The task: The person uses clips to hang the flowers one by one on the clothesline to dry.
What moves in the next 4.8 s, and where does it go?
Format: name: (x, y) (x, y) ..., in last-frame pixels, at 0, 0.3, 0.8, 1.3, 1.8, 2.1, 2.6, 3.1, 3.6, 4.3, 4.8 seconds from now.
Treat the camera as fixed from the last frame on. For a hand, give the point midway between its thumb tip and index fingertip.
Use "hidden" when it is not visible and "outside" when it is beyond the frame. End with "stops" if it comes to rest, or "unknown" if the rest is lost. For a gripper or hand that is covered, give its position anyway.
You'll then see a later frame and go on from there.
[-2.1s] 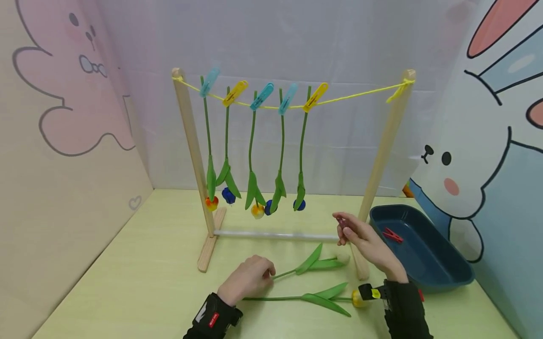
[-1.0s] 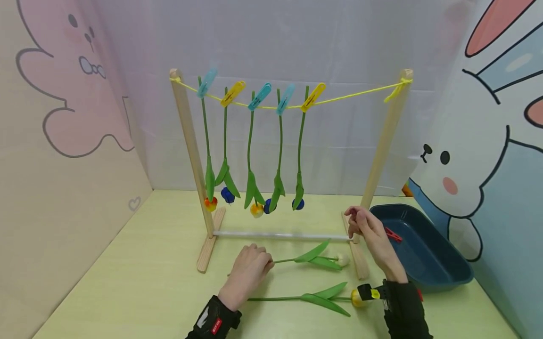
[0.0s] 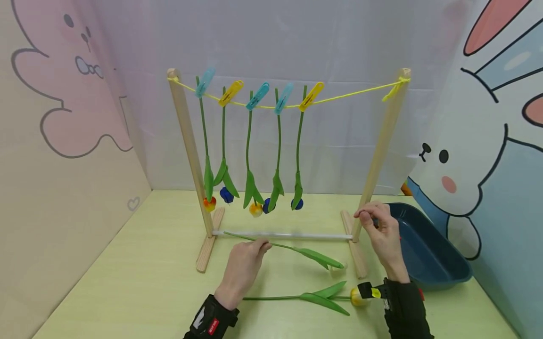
white tulip: (297, 250) (290, 244) (293, 241) (305, 228) (319, 207) (324, 194) (330, 179) (330, 172) stops
maroon clothespin: (361, 214) (359, 211) (361, 205) (365, 188) (362, 159) (362, 133) (354, 105) (349, 90) (341, 92) (339, 95) (336, 95)
left hand: (271, 247) (271, 238) (279, 227) (299, 206) (317, 180) (324, 166) (330, 151) (332, 143) (331, 141) stops
right hand: (357, 214) (357, 213) (358, 206) (359, 188) (365, 155) (365, 130) (356, 98) (357, 76) (349, 76) (348, 79) (342, 80)

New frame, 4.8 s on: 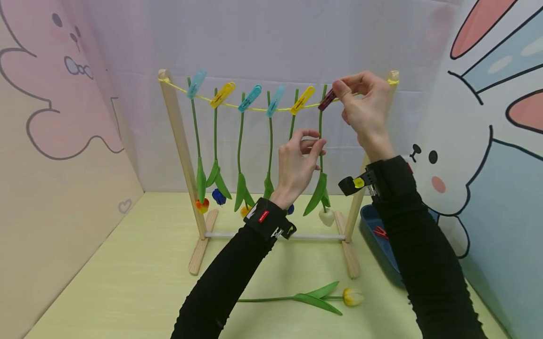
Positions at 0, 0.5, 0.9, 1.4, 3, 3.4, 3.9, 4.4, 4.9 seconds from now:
red clothespin: (382, 232) (382, 232) (382, 232) (382, 232) (382, 232) (373, 229) (376, 224) (381, 217) (363, 221)
left hand: (322, 140) (323, 140) (318, 149) (306, 211) (284, 283) (284, 283) (284, 285) (284, 285) (282, 295)
right hand: (333, 83) (333, 83) (341, 83) (376, 138) (375, 235) (376, 235) (378, 230) (377, 211) (361, 212)

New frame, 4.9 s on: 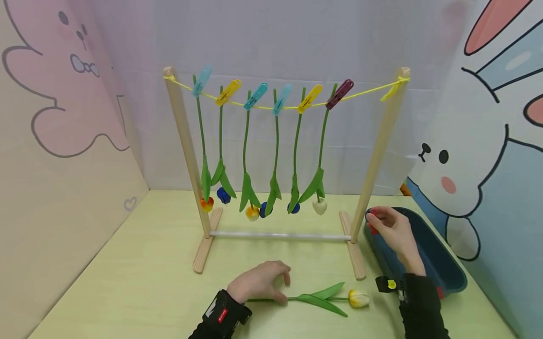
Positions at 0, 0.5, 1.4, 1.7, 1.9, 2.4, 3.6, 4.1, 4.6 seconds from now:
yellow tulip: (298, 299) (298, 298) (297, 278) (298, 266) (299, 262) (299, 244) (285, 235) (289, 230) (324, 204)
red clothespin: (373, 223) (370, 225) (376, 222) (376, 221) (376, 220) (377, 220) (379, 219) (384, 214) (398, 172)
left hand: (287, 297) (285, 302) (283, 278) (288, 265) (288, 261) (284, 248) (271, 228) (279, 218) (325, 193)
right hand: (368, 213) (364, 215) (371, 213) (372, 213) (372, 212) (374, 211) (377, 211) (385, 204) (401, 164)

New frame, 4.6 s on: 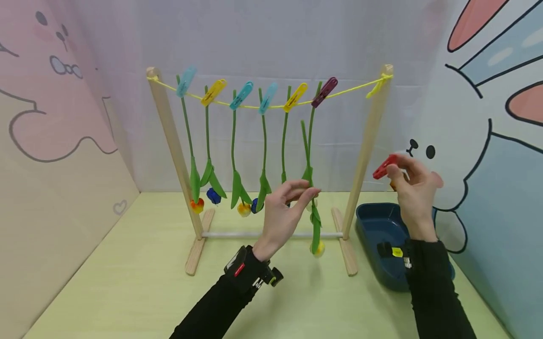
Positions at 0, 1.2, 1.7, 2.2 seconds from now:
yellow tulip: (313, 202) (340, 158) stops
red clothespin: (384, 169) (366, 74) (360, 82) (357, 84)
left hand: (313, 191) (346, 143) stops
right hand: (387, 160) (372, 59) (364, 62) (360, 64)

